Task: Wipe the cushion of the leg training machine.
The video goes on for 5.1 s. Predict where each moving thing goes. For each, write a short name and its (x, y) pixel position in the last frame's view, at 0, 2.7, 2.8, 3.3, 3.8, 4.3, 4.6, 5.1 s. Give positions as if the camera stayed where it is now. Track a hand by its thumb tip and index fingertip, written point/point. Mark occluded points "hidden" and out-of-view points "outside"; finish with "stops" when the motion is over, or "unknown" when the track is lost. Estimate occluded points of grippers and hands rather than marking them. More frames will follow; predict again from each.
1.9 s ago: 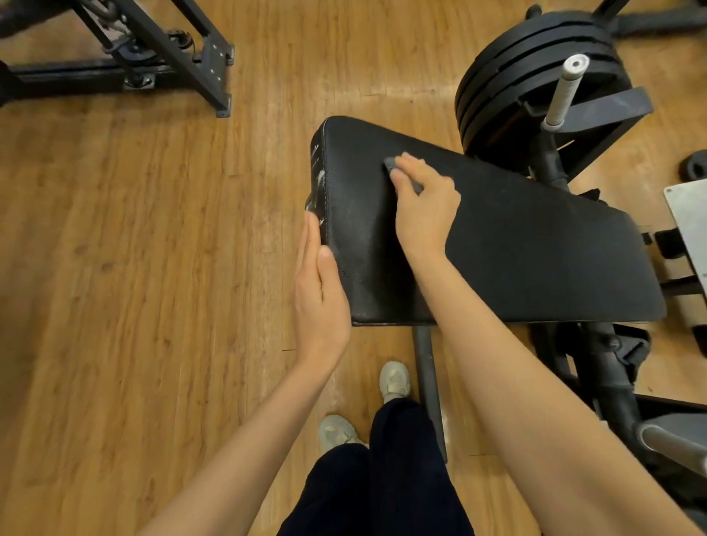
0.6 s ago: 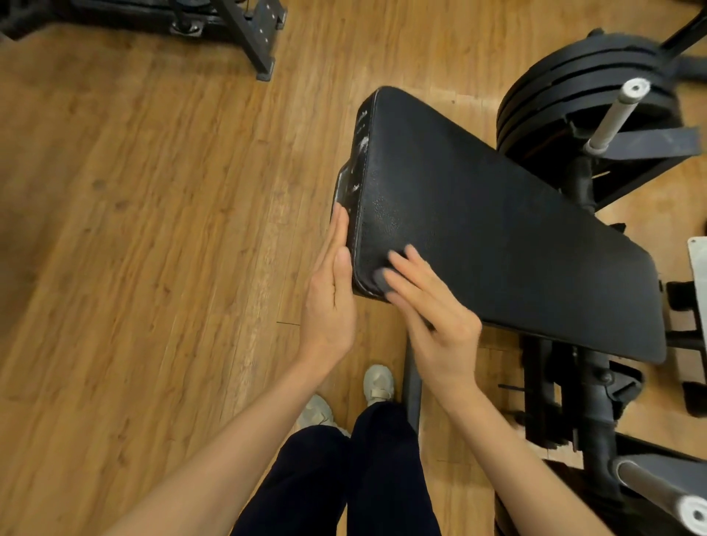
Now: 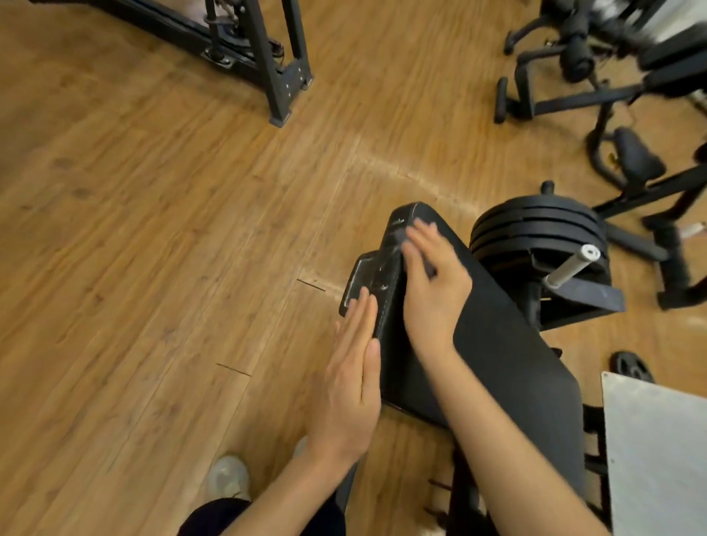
small grey cleaning cloth: (411, 248) hidden (441, 436) (426, 416) (430, 417) (410, 401) (392, 398) (359, 401)
left hand: (374, 338)/(373, 293) (305, 397)/(348, 358) (302, 399)/(348, 356) (342, 400)/(354, 350) (344, 397)/(350, 350) (344, 404)/(353, 353) (339, 406)/(356, 354) (253, 449)/(263, 407)

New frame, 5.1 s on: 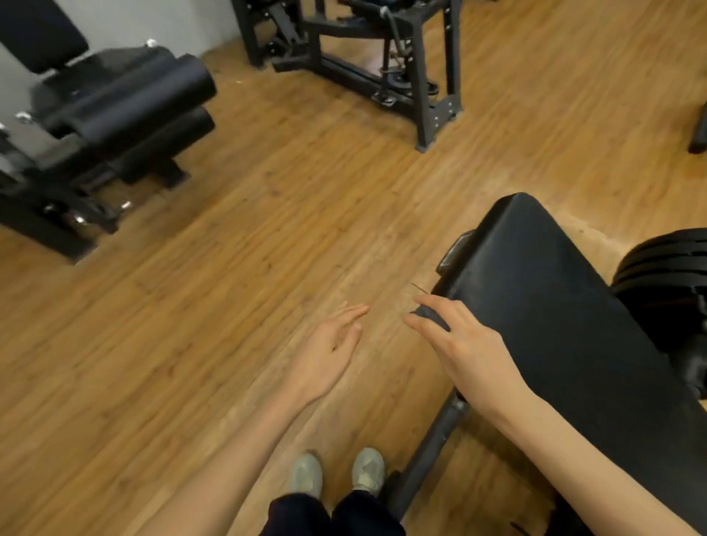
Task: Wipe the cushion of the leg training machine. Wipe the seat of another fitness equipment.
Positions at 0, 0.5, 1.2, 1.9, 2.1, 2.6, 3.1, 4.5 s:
small grey cleaning cloth: (435, 317) (333, 317) (355, 269) (314, 148) (326, 130) (346, 74) (272, 24) (132, 17)
left hand: (359, 321)/(369, 305) (256, 336)/(268, 325) (225, 240)/(237, 238) (231, 192)/(235, 199) (238, 171)/(242, 179) (244, 77)/(249, 84) (228, 64)/(230, 73) (112, 21)/(114, 29)
right hand: (448, 353)/(411, 319) (345, 322)/(317, 306) (354, 259)/(348, 252) (310, 138)/(303, 140) (323, 121)/(317, 124) (342, 69)/(342, 73) (268, 18)/(264, 24) (127, 14)/(121, 20)

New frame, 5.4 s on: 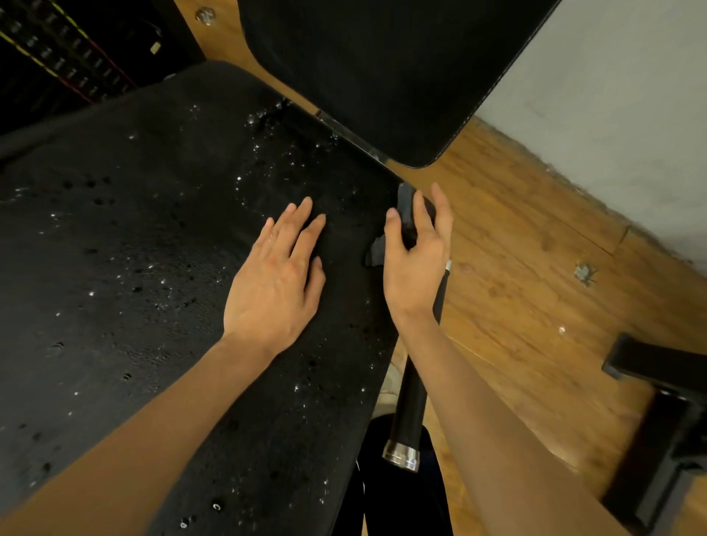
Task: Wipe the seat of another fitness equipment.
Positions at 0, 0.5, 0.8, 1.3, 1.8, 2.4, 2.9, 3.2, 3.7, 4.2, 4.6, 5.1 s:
small grey cleaning cloth: (398, 224) (411, 193) (406, 190) (394, 189) (389, 181) (367, 180) (317, 134) (356, 164) (306, 137) (350, 189) (349, 179) (291, 140)
left hand: (315, 257)/(313, 213) (314, 259)/(313, 216) (312, 254)/(313, 216) (316, 256)/(316, 216) (316, 257)/(315, 216) (272, 233)/(269, 190) stops
right hand: (394, 210)/(423, 194) (411, 193)/(419, 170) (408, 199)/(416, 175) (405, 182)/(412, 168) (394, 194)/(401, 169) (368, 186)/(366, 163) (325, 159)/(319, 129) (365, 183)/(358, 155) (316, 160)/(309, 134) (359, 206)/(350, 178) (345, 199)/(339, 161) (311, 165)/(292, 131)

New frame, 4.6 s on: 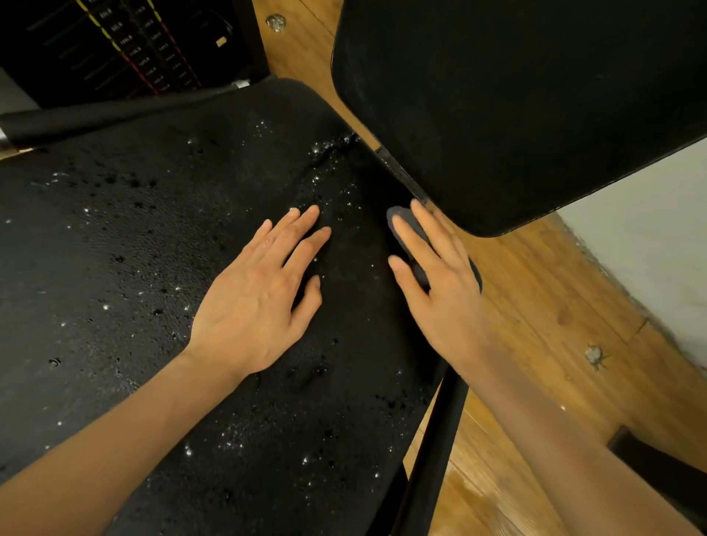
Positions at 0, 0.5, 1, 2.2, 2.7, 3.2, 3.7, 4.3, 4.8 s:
small grey cleaning cloth: (407, 234) (353, 178) (364, 224) (340, 135) (340, 177) (293, 123) (288, 85) (248, 84) (158, 102)
left hand: (317, 275)/(320, 227) (318, 275)/(321, 227) (317, 275)/(320, 227) (232, 229)/(222, 177) stops
right hand: (398, 254)/(400, 213) (367, 207)/(357, 170) (378, 252)/(361, 223) (355, 163)/(347, 121) (350, 209)/(332, 176) (312, 146)/(292, 112) (298, 101)/(288, 65) (255, 91)/(243, 62) (176, 111)/(146, 81)

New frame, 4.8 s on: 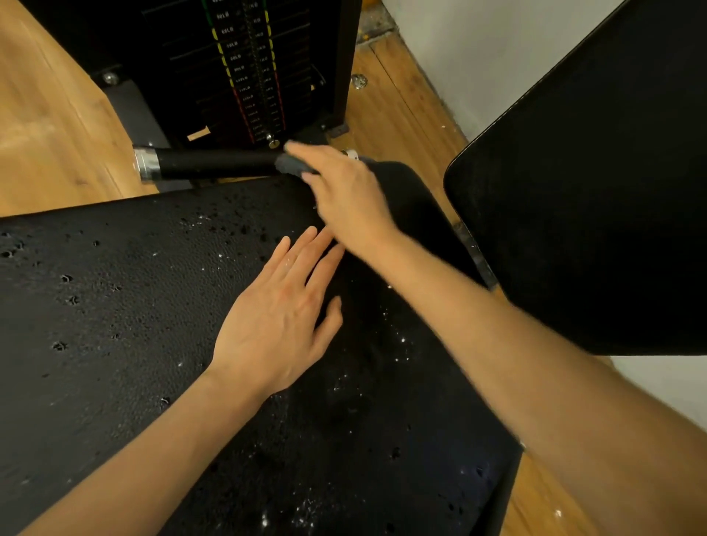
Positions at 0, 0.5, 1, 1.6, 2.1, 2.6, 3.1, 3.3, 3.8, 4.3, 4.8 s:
small grey cleaning cloth: (296, 166) (325, 170) (327, 164) (314, 257) (331, 259) (394, 225) (381, 301) (402, 289) (418, 305) (389, 414) (437, 394)
left hand: (339, 294)/(333, 243) (287, 296)/(252, 234) (287, 294)/(252, 232) (286, 293)/(252, 231) (287, 294)/(253, 230) (284, 289)/(252, 228) (292, 400)/(284, 336) (294, 410)/(283, 338) (292, 402)/(282, 338) stops
right hand: (309, 177)/(291, 147) (344, 186)/(331, 156) (332, 180)/(327, 147) (324, 284)/(313, 247) (353, 279)/(344, 244) (401, 239)/(404, 208) (384, 331)/(391, 294) (417, 310)/(415, 278) (422, 330)/(430, 296) (401, 446)/(401, 403) (462, 421)/(452, 383)

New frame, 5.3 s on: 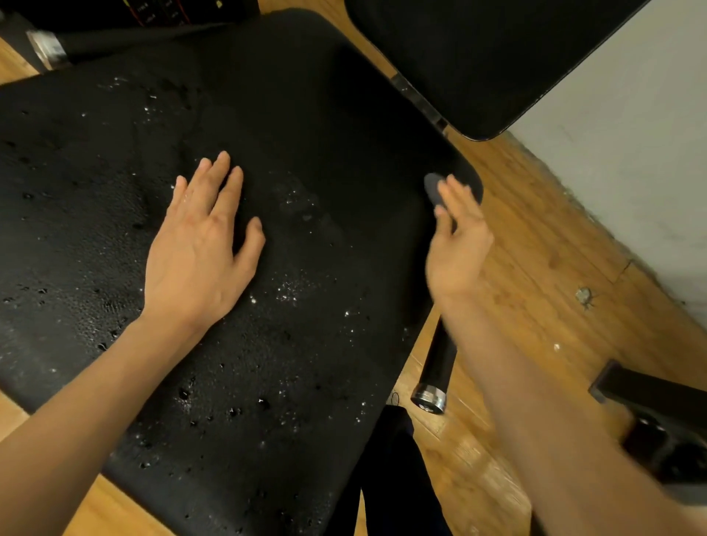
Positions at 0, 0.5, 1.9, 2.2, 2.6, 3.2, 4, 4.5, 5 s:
small grey cleaning cloth: (437, 190) (403, 283) (290, 234) (303, 307) (288, 269) (243, 260) (214, 189) (234, 98) (108, 179)
left hand: (252, 217)/(229, 168) (214, 305)/(184, 249) (209, 332)/(178, 279) (209, 332)/(178, 279) (208, 333)/(180, 278) (118, 274)/(94, 222) (117, 275)/(93, 223) (119, 273)/(97, 221) (49, 220)/(19, 172)
right hand: (446, 212)/(448, 182) (406, 309)/(403, 274) (315, 249)/(295, 222) (336, 318)/(303, 289) (307, 285)/(292, 254) (260, 283)/(243, 252) (237, 201)/(222, 170) (246, 112)/(243, 84) (144, 193)/(111, 164)

